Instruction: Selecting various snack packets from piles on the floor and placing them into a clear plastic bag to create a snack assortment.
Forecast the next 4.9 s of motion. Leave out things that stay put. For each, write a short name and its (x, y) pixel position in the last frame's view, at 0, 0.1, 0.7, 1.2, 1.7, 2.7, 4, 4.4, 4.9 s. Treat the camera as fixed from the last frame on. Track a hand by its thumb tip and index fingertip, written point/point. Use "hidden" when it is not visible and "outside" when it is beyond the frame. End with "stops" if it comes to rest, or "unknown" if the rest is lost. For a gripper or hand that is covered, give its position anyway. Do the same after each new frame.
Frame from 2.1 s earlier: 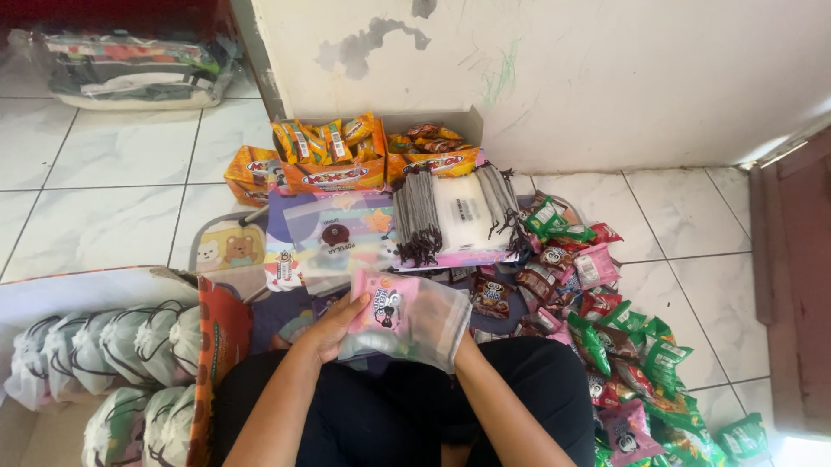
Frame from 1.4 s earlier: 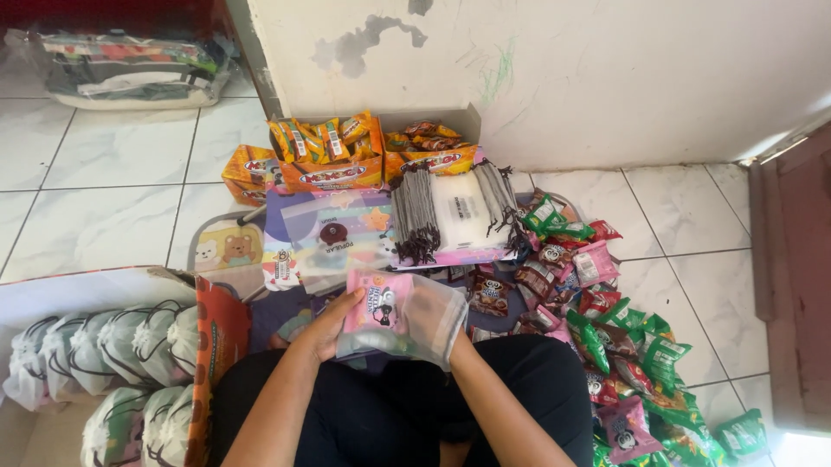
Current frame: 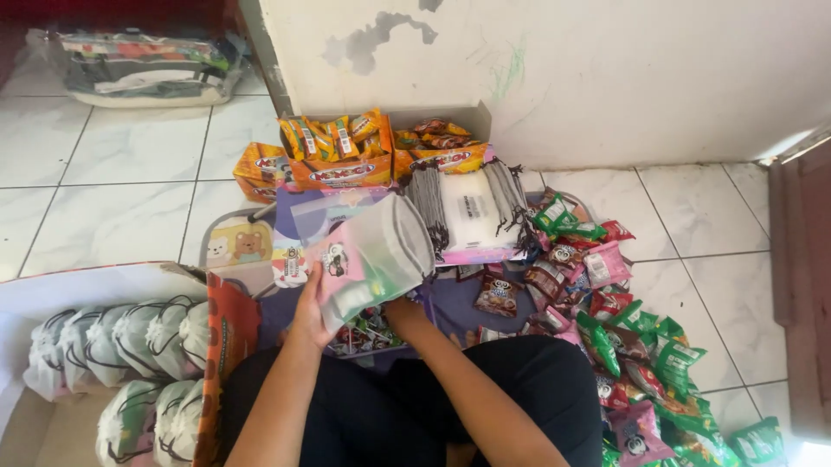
clear drawstring bag of snacks: (373, 259) (373, 261) (390, 274) (389, 287) (395, 297) (391, 278) (351, 243) stops
left hand: (316, 264)/(339, 265) (317, 264)/(338, 265) (336, 267)/(353, 273) (350, 273)/(354, 289) (361, 272)/(350, 303) (343, 270)/(360, 276) (343, 298)/(356, 253) (341, 295)/(354, 264) (343, 297)/(357, 264)
right hand: (382, 306)/(380, 301) (382, 310)/(383, 301) (483, 273)/(487, 252) (440, 300)/(431, 295) (425, 318)/(419, 299) (447, 307)/(442, 284) (378, 285)/(360, 277) (387, 287)/(366, 267) (385, 286)/(367, 266)

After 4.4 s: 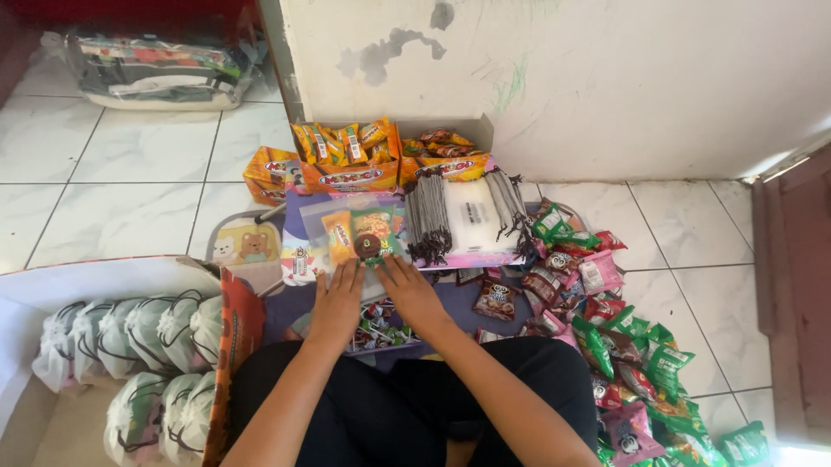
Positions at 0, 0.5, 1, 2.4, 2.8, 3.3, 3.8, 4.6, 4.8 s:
left hand: (349, 293)/(363, 263) (350, 295)/(365, 264) (330, 292)/(348, 259) (281, 283)/(290, 281) (339, 295)/(359, 274) (373, 291)/(391, 268) (384, 294)/(392, 272) (368, 275)/(382, 248) (335, 218)/(336, 213)
right hand: (394, 286)/(375, 265) (392, 285)/(375, 265) (407, 287)/(394, 265) (462, 288)/(466, 290) (408, 273)/(401, 252) (374, 230)/(367, 222) (374, 230)/(365, 221) (455, 318)/(436, 303) (453, 319)/(435, 304)

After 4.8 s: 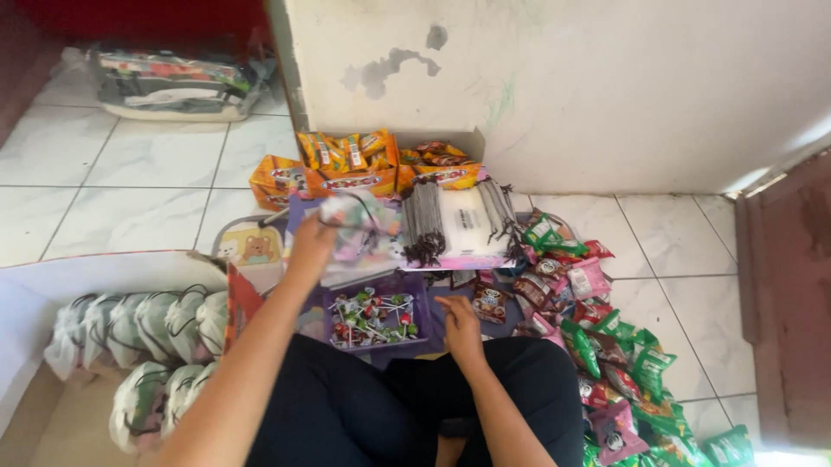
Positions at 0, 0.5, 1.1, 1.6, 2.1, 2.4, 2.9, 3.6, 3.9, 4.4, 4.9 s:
clear drawstring bag of snacks: (357, 226) (84, 346) (97, 387) (119, 390) (108, 391) stops
brown Hello Panda packet: (549, 270) (549, 270) (549, 270) (549, 270) (549, 270) (549, 270) (555, 265) (576, 260) (499, 285) (411, 314) (414, 316)
left hand: (340, 216)/(341, 212) (8, 327)/(22, 328) (82, 402)/(76, 389) (112, 379)/(110, 383) (87, 357)/(72, 330) (332, 293)/(336, 265) (382, 288)/(369, 257) (377, 271)/(380, 257) (399, 288)/(397, 268) (410, 306)/(405, 302) (418, 323)/(411, 316)
right hand: (450, 315)/(433, 301) (445, 317)/(434, 303) (439, 320)/(429, 307) (438, 322)/(423, 309) (440, 319)/(429, 304) (441, 319)/(431, 302) (529, 280)/(533, 267) (586, 268)/(592, 252) (518, 286)/(538, 255) (415, 309)/(426, 292) (416, 313)/(425, 310)

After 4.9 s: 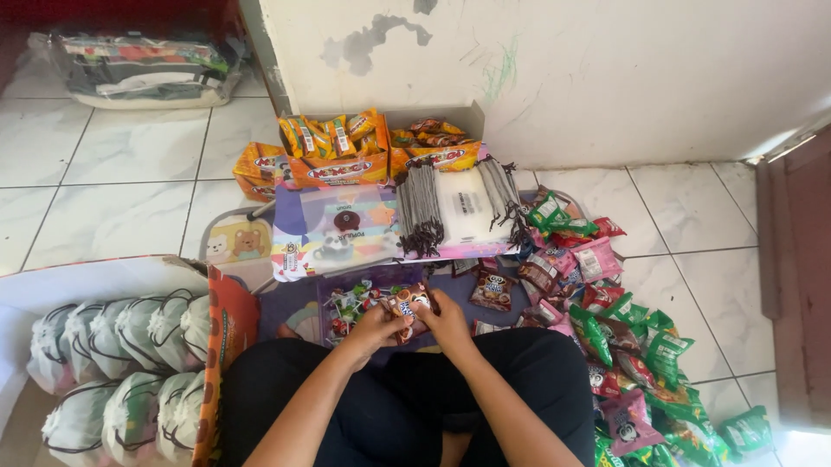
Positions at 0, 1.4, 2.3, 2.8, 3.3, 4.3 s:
brown Hello Panda packet: (408, 309) (407, 304) (405, 314) (406, 309) (471, 168) (469, 159)
left hand: (412, 318)/(405, 310) (395, 299)/(394, 291) (390, 295)/(393, 296) (389, 293)/(394, 294) (399, 303)/(409, 292) (402, 313)/(412, 299)
right hand: (409, 307)/(419, 303) (411, 304)/(415, 294) (412, 312)/(413, 302) (416, 311)/(417, 299) (475, 170)/(485, 160) (589, 216)/(593, 200)

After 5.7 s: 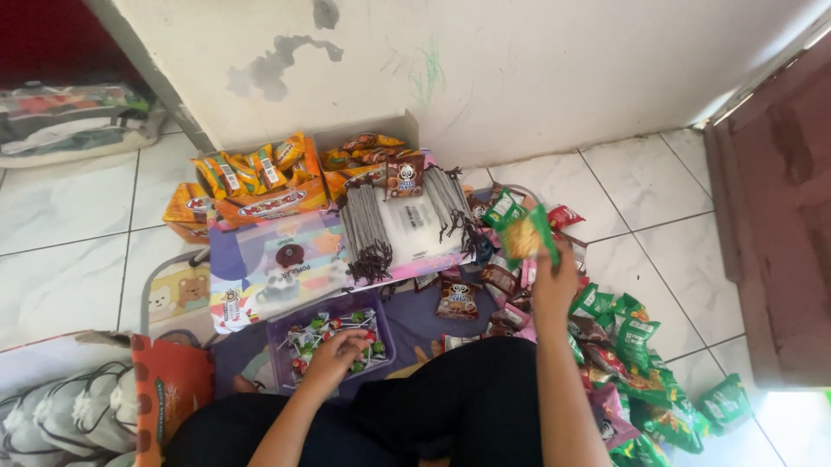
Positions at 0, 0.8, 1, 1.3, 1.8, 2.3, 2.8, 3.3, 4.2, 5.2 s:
green Garuda Rosta packet: (528, 239) (358, 348) (360, 349) (354, 356) (355, 356) (350, 351) (373, 362) (356, 346) (392, 313) (402, 197)
left hand: (357, 347)/(366, 335) (358, 334)/(347, 334) (357, 337)/(348, 334) (348, 329)/(344, 329) (339, 330)/(342, 336) (329, 328)/(330, 327) (360, 333)/(356, 327) (336, 323)/(335, 330) (352, 335)/(353, 326) (363, 354)/(368, 341)
right hand: (542, 256)/(553, 243) (363, 337)/(375, 335) (364, 338)/(376, 334) (356, 343)/(368, 337) (360, 342)/(368, 329) (349, 358)/(363, 327) (377, 362)/(375, 323) (364, 348)/(369, 331) (406, 319)/(419, 303) (397, 166)/(387, 140)

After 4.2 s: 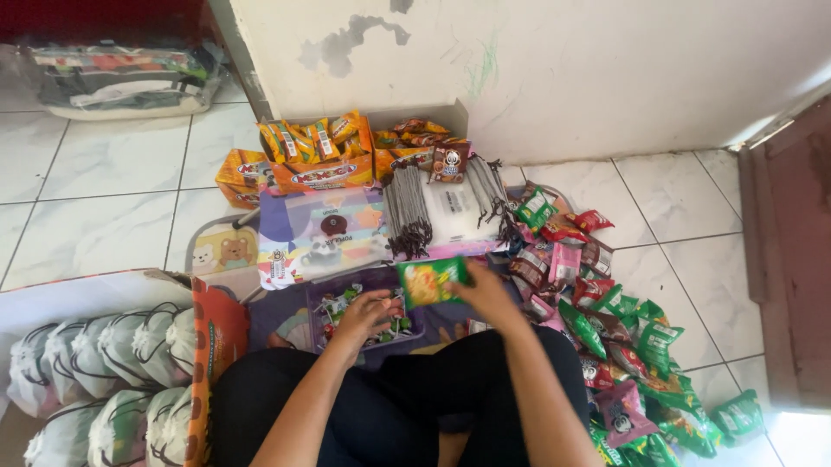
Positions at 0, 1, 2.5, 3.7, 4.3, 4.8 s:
green Garuda Rosta packet: (432, 282) (451, 174) stops
left hand: (390, 300)/(388, 294) (397, 320)/(400, 310) (367, 285)/(384, 275) (373, 283)/(384, 272) (364, 280)/(382, 277) (362, 281)/(377, 268)
right hand: (445, 289)/(457, 276) (446, 145)/(438, 120) (399, 292)/(402, 293) (415, 286)/(403, 277) (407, 286)/(402, 275) (404, 291)/(398, 283)

